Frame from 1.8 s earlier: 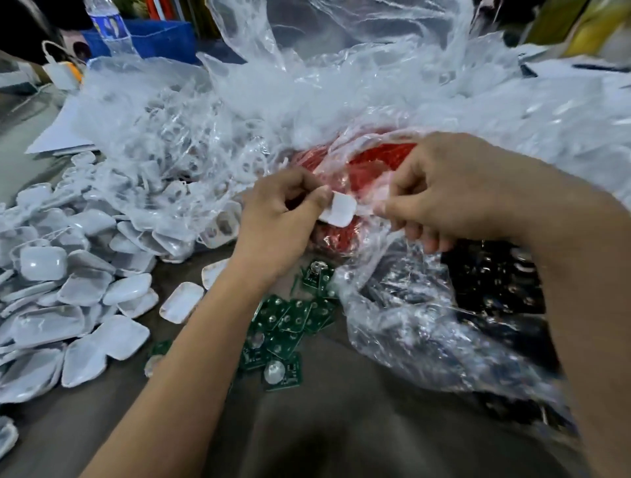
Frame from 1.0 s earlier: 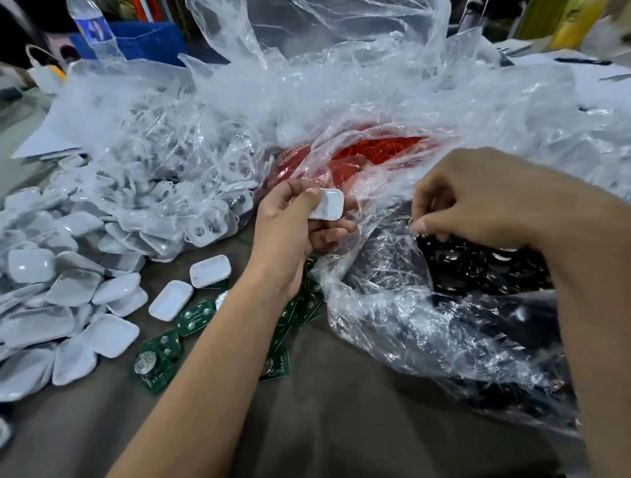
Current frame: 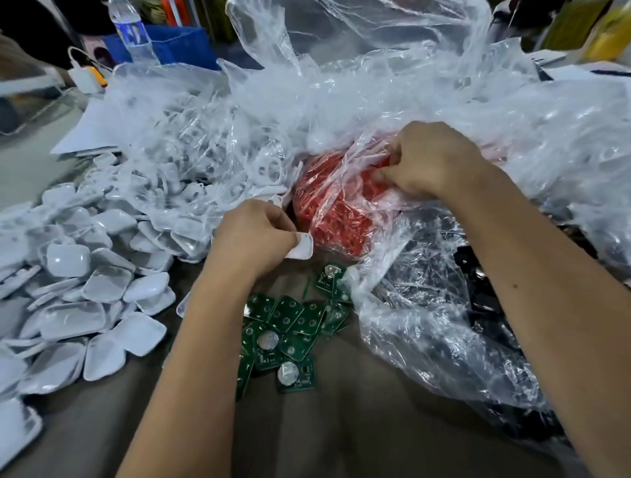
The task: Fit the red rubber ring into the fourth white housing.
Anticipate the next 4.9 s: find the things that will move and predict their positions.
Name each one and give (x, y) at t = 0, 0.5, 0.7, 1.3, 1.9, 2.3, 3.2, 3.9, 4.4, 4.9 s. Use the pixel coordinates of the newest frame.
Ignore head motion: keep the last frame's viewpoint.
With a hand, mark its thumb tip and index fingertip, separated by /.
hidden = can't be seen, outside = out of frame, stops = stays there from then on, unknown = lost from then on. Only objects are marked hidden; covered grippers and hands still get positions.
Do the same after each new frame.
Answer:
white plastic back cover: (301, 245) (270, 251) (259, 250) stops
white housing with holes: hidden hidden hidden hidden hidden hidden hidden (276, 168) (277, 203) (281, 208)
red rubber ring: hidden hidden hidden (390, 139) (288, 210) (287, 210) (257, 278) (278, 254) (308, 202) (309, 195)
left hand: (294, 236)/(297, 239) (277, 233)/(273, 232) (244, 298)/(253, 273) (227, 169)/(234, 169) (231, 204)/(242, 192) (200, 182)/(199, 174) (174, 172)/(162, 178) (260, 168)/(255, 172) (265, 196)/(278, 190) (275, 199)/(272, 209)
right hand: (378, 179)/(397, 175) (379, 159)/(391, 163) (385, 143)/(396, 148) (389, 89)/(407, 139) (287, 200)/(292, 214) (287, 209)/(306, 234) (259, 292)/(262, 287) (283, 266)/(287, 260) (313, 203)/(309, 199) (307, 202)/(297, 196)

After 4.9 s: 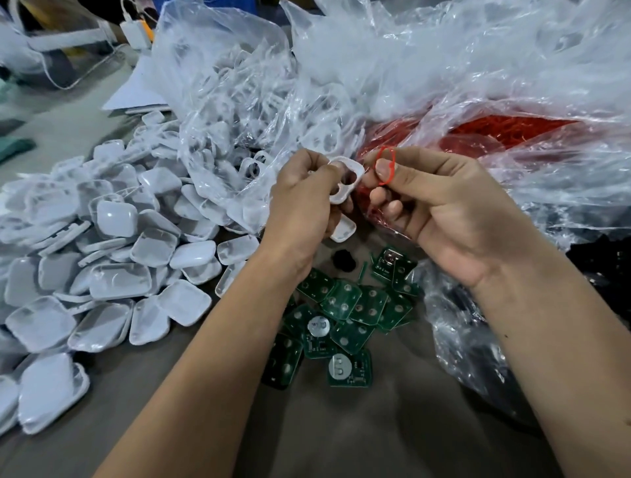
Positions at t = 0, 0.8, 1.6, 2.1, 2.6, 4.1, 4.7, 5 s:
white housing with holes: (343, 179) (352, 185) (355, 174) (355, 177) (365, 196) (383, 164) (369, 165) (352, 177)
red rubber ring: (385, 166) (386, 172) (393, 169) (395, 165) (391, 165) (394, 162) (385, 180) (386, 168)
left hand: (336, 169)/(333, 180) (351, 180)/(339, 180) (362, 187)/(359, 161) (362, 194)/(358, 161) (348, 185)/(356, 180) (379, 192)/(383, 172) (368, 164)/(364, 164) (357, 169)/(357, 169)
right hand: (383, 173)/(368, 166) (386, 179)/(377, 168) (390, 174)/(385, 165) (391, 170)/(390, 161) (396, 163)/(389, 153) (394, 156)/(395, 151) (372, 179)/(376, 171) (388, 159)/(388, 154)

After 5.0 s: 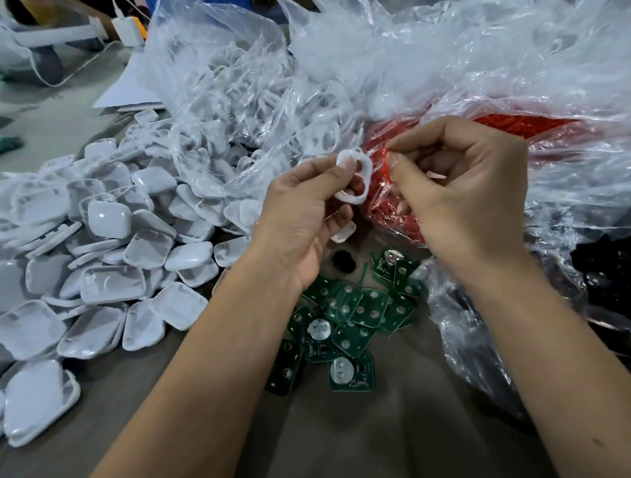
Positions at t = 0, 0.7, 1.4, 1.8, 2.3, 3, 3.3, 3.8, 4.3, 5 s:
white housing with holes: (353, 176) (359, 192) (354, 196) (356, 198) (361, 192) (344, 194) (340, 220) (361, 197) (356, 202) (353, 202)
red rubber ring: (388, 167) (363, 190) (360, 193) (359, 195) (365, 190) (348, 192) (331, 208) (353, 182) stops
left hand: (358, 168)/(358, 168) (344, 166)/(364, 185) (342, 167)/(359, 200) (346, 194)/(363, 202) (351, 190)/(368, 197) (338, 191)/(353, 200) (329, 193)/(341, 201) (351, 191)/(348, 182) (344, 198)/(344, 183) (342, 186)/(345, 175)
right hand: (390, 157)/(390, 152) (373, 178)/(367, 175) (370, 185)/(362, 183) (370, 186)/(362, 183) (374, 178)/(368, 177) (357, 187)/(350, 179) (338, 209)/(342, 195) (362, 179)/(358, 180) (359, 185)/(359, 185) (354, 186)/(361, 177)

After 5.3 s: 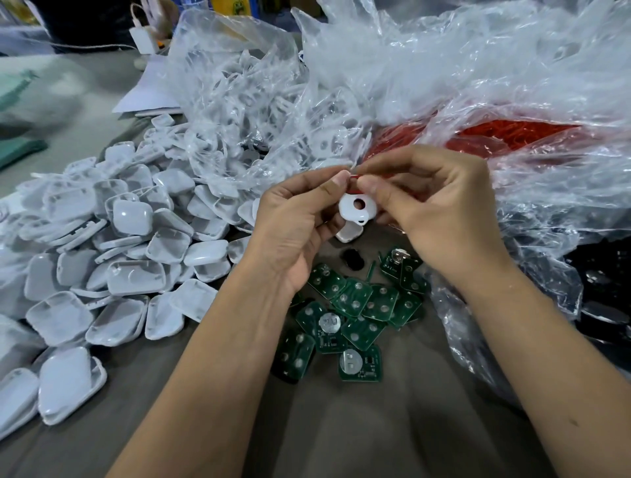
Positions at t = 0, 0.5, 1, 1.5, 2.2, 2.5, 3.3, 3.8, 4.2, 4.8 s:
white housing with holes: (357, 203) (365, 198) (369, 199) (373, 207) (372, 199) (372, 202) (361, 209) (361, 200) (357, 190) (357, 189)
red rubber ring: (354, 184) (364, 181) (365, 184) (368, 192) (372, 184) (372, 187) (359, 195) (359, 187) stops
left hand: (349, 181)/(351, 177) (353, 180)/(357, 172) (372, 198)/(359, 178) (373, 203)/(372, 183) (364, 183)/(377, 168) (361, 183)/(375, 174) (373, 210)/(358, 187) (365, 203)/(356, 175) (372, 206)/(358, 175) (370, 210)/(354, 177)
right hand: (364, 183)/(368, 170) (381, 177)/(365, 186) (380, 181)/(367, 190) (384, 188)/(362, 202) (386, 185)/(361, 196) (389, 186)/(360, 200) (373, 195)/(356, 210) (373, 190)/(362, 194) (372, 186)/(378, 190) (377, 180)/(382, 183)

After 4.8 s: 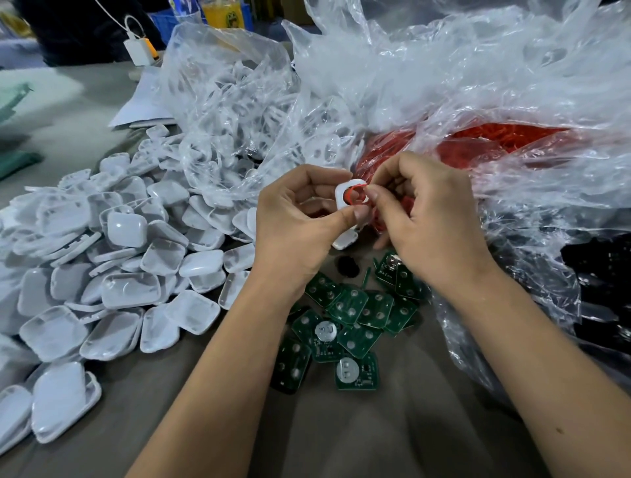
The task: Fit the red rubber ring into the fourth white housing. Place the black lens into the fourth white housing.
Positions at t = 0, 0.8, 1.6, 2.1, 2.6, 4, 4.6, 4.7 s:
white housing with holes: (351, 196) (354, 197) (360, 204) (365, 212) (360, 214) (317, 183) (352, 209) (353, 213)
red rubber ring: (356, 195) (360, 197) (357, 189) (359, 198) (358, 199) (319, 172) (357, 207) (358, 213)
black oval lens: (347, 266) (347, 266) (347, 266) (347, 266) (347, 266) (367, 195) (357, 208) (358, 213)
left hand: (364, 216)/(348, 185) (366, 211)/(354, 187) (362, 210)/(356, 182) (369, 215)/(360, 189) (353, 204)/(352, 194) (322, 183)/(315, 164) (337, 200)/(337, 197) (341, 200)/(339, 200)
right hand: (370, 187)/(376, 190) (372, 191)/(376, 192) (373, 180)/(362, 191) (371, 191)/(361, 209) (364, 193)/(364, 209) (373, 206)/(362, 192) (373, 204)/(358, 195) (373, 202)/(364, 198)

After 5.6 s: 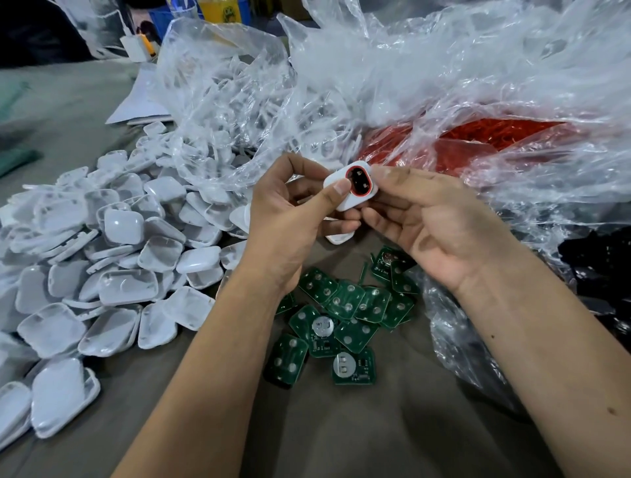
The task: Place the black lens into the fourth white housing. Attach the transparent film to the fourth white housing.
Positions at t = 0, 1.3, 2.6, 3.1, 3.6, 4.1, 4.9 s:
white housing with holes: (351, 185) (355, 191) (348, 172) (354, 173) (363, 165) (369, 166) (360, 161)
red rubber ring: (359, 180) (363, 185) (345, 174) (356, 177) (364, 171) (370, 174) (362, 167)
black oval lens: (359, 180) (363, 185) (345, 174) (356, 177) (366, 169) (373, 170) (365, 164)
left hand: (344, 186)/(326, 182) (349, 192)/(345, 188) (340, 171)/(359, 167) (344, 170)/(354, 167) (360, 160)/(370, 155) (364, 159)/(377, 159) (359, 164)/(371, 151)
right hand: (376, 173)/(362, 175) (378, 185)/(367, 168) (384, 179)/(358, 175) (386, 177)/(361, 175) (530, 38)/(526, 49) (526, 82)/(530, 70) (478, 14)/(473, 11)

